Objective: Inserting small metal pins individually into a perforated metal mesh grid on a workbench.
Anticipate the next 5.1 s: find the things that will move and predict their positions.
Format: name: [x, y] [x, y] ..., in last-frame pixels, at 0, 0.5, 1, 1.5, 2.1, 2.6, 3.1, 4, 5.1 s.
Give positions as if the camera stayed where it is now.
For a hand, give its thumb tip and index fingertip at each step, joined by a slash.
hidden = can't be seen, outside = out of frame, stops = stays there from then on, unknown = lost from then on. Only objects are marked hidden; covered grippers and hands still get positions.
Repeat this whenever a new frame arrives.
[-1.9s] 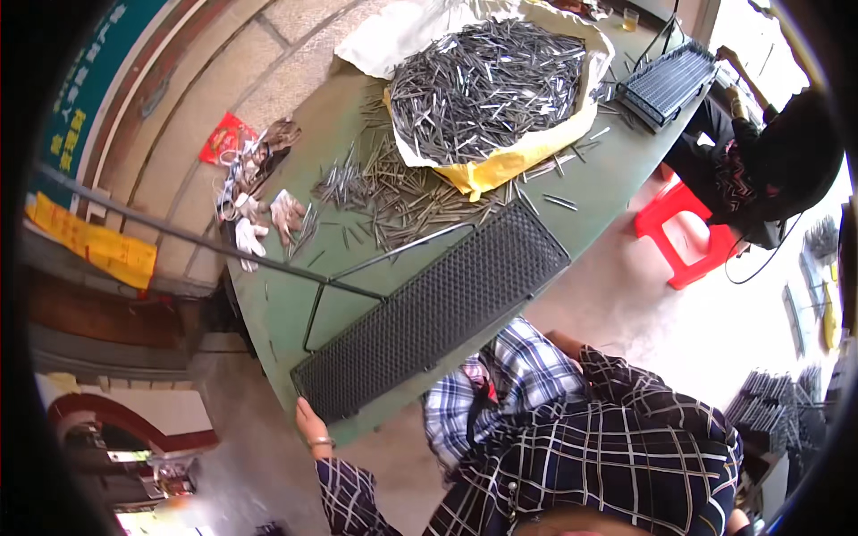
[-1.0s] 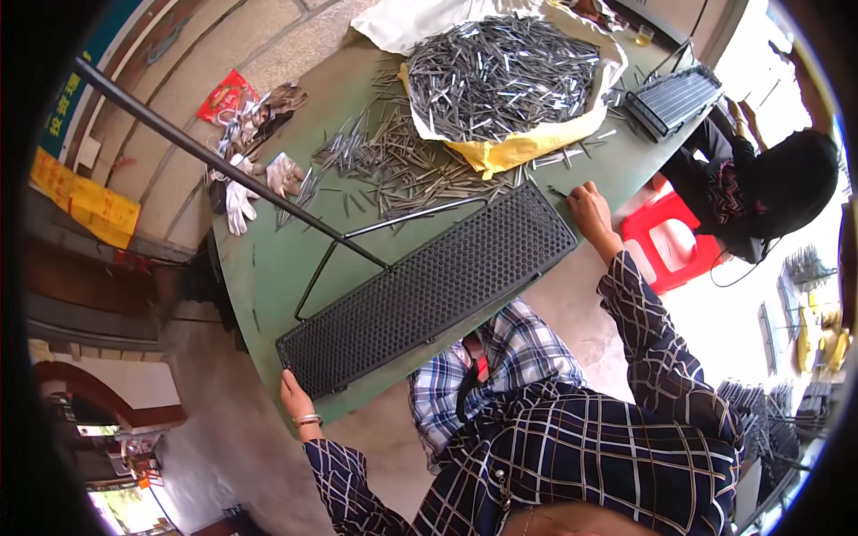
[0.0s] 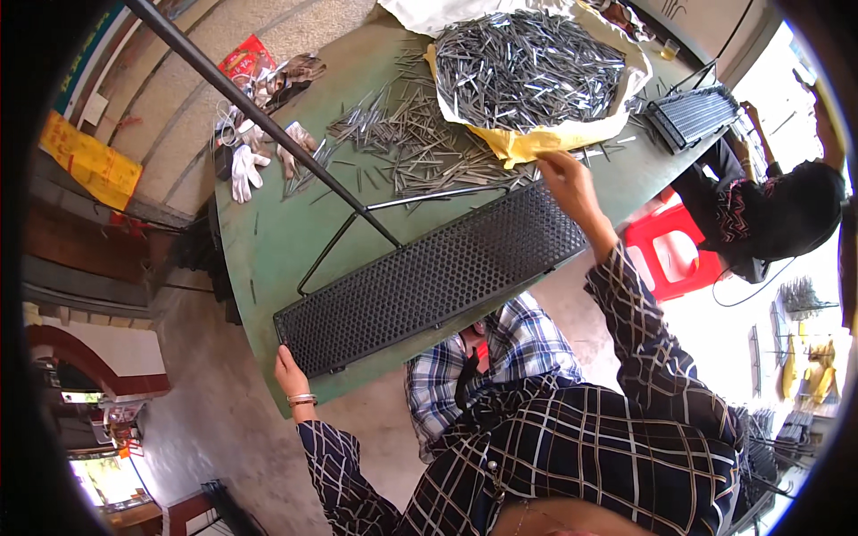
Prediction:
black perforated mesh tray: [434, 277] [430, 277] [431, 274] [451, 265] stops
left hand: [281, 346]/[283, 344] [279, 347]/[282, 345] [285, 340]/[289, 340] [297, 327]/[300, 325] [294, 333]/[298, 334] [295, 341]/[302, 346] [296, 351]/[298, 351] [292, 351]/[296, 355] [288, 353]/[289, 356]
right hand: [543, 163]/[542, 155] [571, 206]/[565, 200] [578, 201]/[570, 200] [594, 196]/[588, 197] [500, 101]/[510, 96] [492, 55]/[508, 44] [484, 48]/[505, 40] [484, 46]/[505, 41] [489, 36]/[494, 35]

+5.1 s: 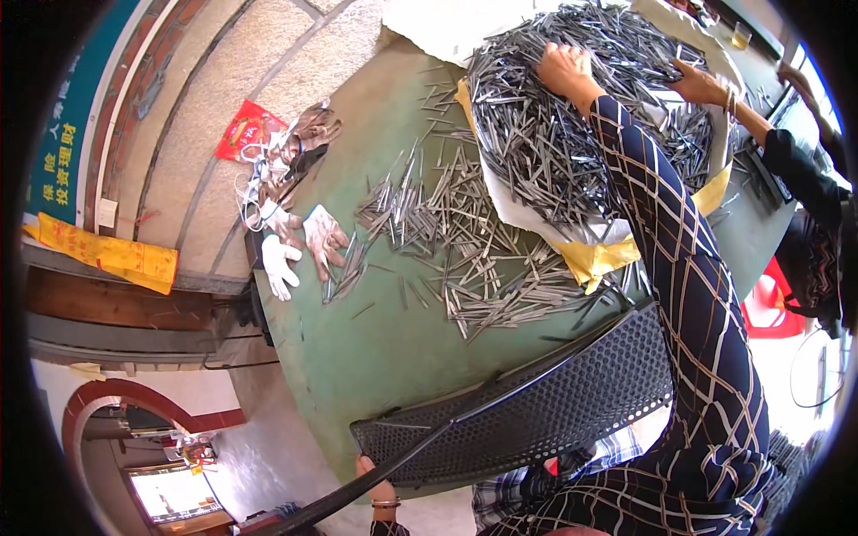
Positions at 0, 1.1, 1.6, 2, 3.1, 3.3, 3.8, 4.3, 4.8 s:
bunch of metal pins: [560, 56] [612, 78] [624, 219] [645, 335] [324, 350] [340, 333] [343, 339] [342, 368] [346, 361]
left hand: [363, 460]/[364, 455] [371, 444]/[371, 436] [427, 500]/[413, 489] [476, 503]/[469, 480] [297, 342]/[315, 325] [317, 320]/[334, 308] [328, 313]/[335, 310] [349, 359]/[349, 357] [349, 350]/[350, 347]
right hand: [546, 56]/[552, 53] [595, 56]/[604, 78] [614, 175]/[609, 197] [643, 289]/[632, 307] [313, 352]/[318, 335] [347, 338]/[340, 318] [341, 359]/[330, 328] [473, 481]/[465, 475] [492, 489]/[487, 481]

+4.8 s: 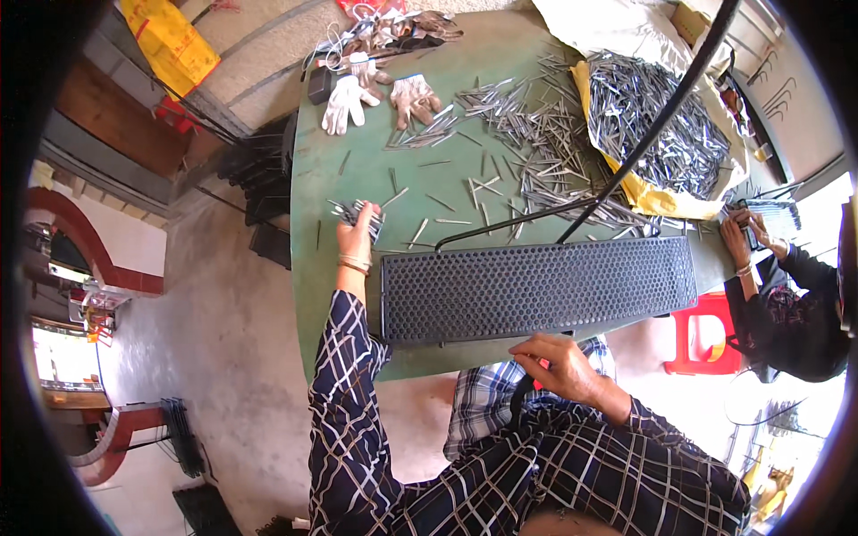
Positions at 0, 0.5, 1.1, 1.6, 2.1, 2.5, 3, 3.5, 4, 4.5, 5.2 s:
bunch of metal pins: [358, 216] [350, 239] [332, 303] [348, 313] [336, 306] [352, 338] [363, 315] [338, 335] [528, 380] stops
small metal pin: hidden hidden hidden hidden hidden hidden hidden hidden hidden [538, 349] [545, 327]
left hand: [369, 205]/[369, 204] [339, 215]/[346, 219] [320, 282]/[326, 284] [336, 299]/[344, 299] [346, 289]/[356, 287] [368, 322]/[377, 317] [375, 308]/[366, 308] [338, 317]/[342, 317] [549, 384]/[551, 369] stops
right hand: [523, 362]/[519, 352] [539, 373]/[533, 362] [681, 285]/[685, 276] [678, 265]/[670, 258] [679, 263]/[667, 258] [685, 264]/[678, 256] [693, 259]/[687, 249] [695, 262]/[701, 253] [562, 332]/[545, 320] [544, 341]/[533, 342] [548, 321]/[538, 319]

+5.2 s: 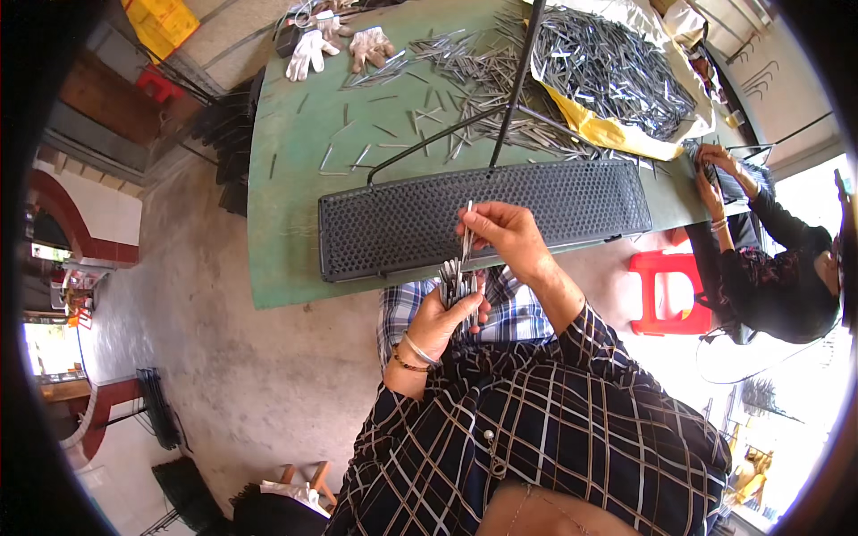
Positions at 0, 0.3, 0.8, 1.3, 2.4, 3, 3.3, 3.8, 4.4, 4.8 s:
bunch of metal pins: [457, 289] [451, 291] [454, 286] [453, 283] [382, 276] [294, 234] [298, 233] [302, 232] [290, 234] [279, 245]
small metal pin: [466, 228] [474, 240] [462, 258] hidden [408, 223] [310, 168] [316, 177] [320, 190] hidden hidden
small metal pin: hidden hidden hidden hidden [377, 247] [297, 214] [303, 212] [306, 212] [295, 213] [273, 212]
left hand: [477, 298]/[484, 286] [458, 280]/[471, 278] [466, 282]/[477, 280] [469, 277]/[478, 276] [386, 265]/[396, 259] [302, 223]/[292, 222] [308, 226]/[296, 225] [311, 227]/[299, 223] [302, 225]/[291, 223] [283, 230]/[283, 223]
right hand: [468, 219]/[460, 221] [479, 225]/[469, 224] [470, 259]/[466, 249] [478, 252]/[472, 247] [408, 199]/[402, 190] [324, 177]/[324, 169] [324, 183]/[323, 175] [331, 189]/[328, 182] [331, 190]/[327, 182] [280, 201]/[285, 195]

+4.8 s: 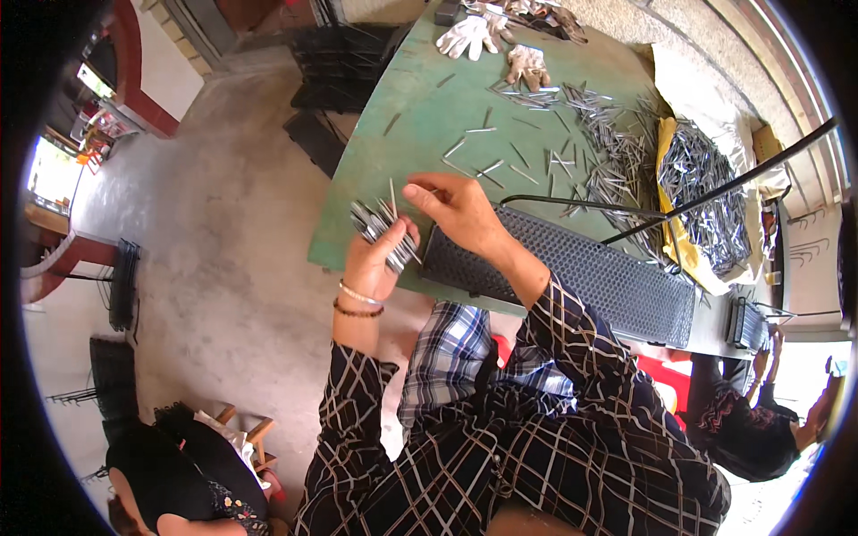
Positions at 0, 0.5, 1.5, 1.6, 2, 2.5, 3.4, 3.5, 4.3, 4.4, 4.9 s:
bunch of metal pins: [385, 236] [450, 301] [467, 315] [466, 314] [457, 319] [454, 318] [468, 319] [470, 319] [463, 305] [466, 303] [473, 307]
small metal pin: [393, 197] [473, 202] [459, 195] [457, 196] hidden hidden hidden hidden hidden hidden hidden
left hand: [398, 224]/[398, 213] [465, 293]/[469, 280] [483, 311]/[489, 300] [482, 312]/[488, 297] [474, 315]/[479, 303] [470, 316]/[476, 306] [481, 314]/[489, 308] [482, 316]/[490, 309] [485, 307]/[486, 295] [486, 304]/[488, 294] [487, 301]/[490, 294]
right hand: [414, 193]/[415, 186] [480, 188]/[478, 181] [469, 204]/[467, 190] [467, 206]/[464, 192] [474, 260]/[460, 250] [482, 303]/[468, 283] [496, 201]/[479, 188] [493, 202]/[476, 188] [475, 280]/[476, 277] [480, 292]/[480, 293] [496, 212]/[495, 206]

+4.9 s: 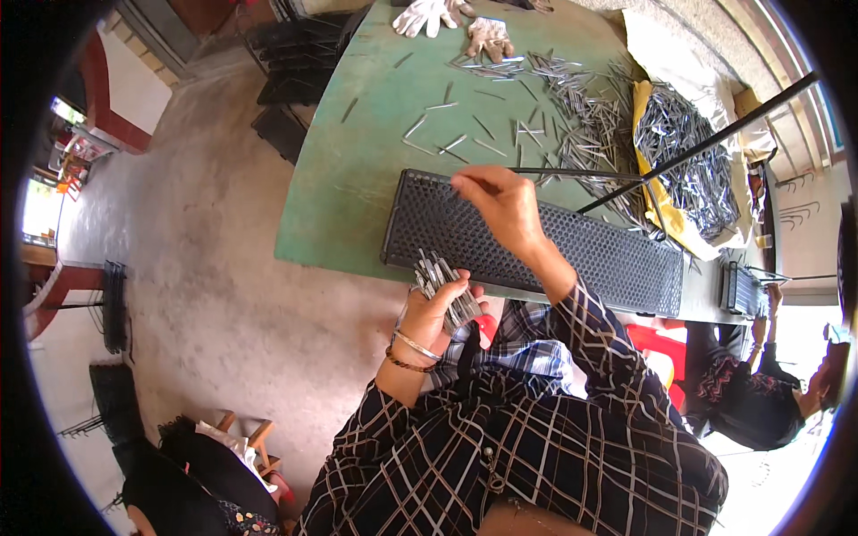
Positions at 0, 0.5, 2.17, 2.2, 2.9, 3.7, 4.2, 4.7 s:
bunch of metal pins: [446, 289] [452, 295] [450, 296] [450, 296] [454, 299] [462, 302] [458, 296] [454, 288]
small metal pin: [450, 196] [438, 173] hidden hidden hidden hidden hidden hidden
small metal pin: hidden hidden hidden hidden [451, 155] [453, 178] hidden hidden
left hand: [460, 282]/[464, 275] [468, 288]/[471, 279] [475, 292]/[470, 283] [475, 292]/[470, 284] [477, 297]/[472, 286] [478, 301]/[482, 291] [475, 297]/[482, 287] [475, 283]/[481, 275]
right hand: [461, 188]/[460, 183] [447, 174]/[448, 166] [458, 176]/[457, 168] [458, 177]/[457, 169] [466, 178]/[465, 167] [461, 185]/[461, 173] [459, 200]/[461, 191] [472, 251]/[467, 253]

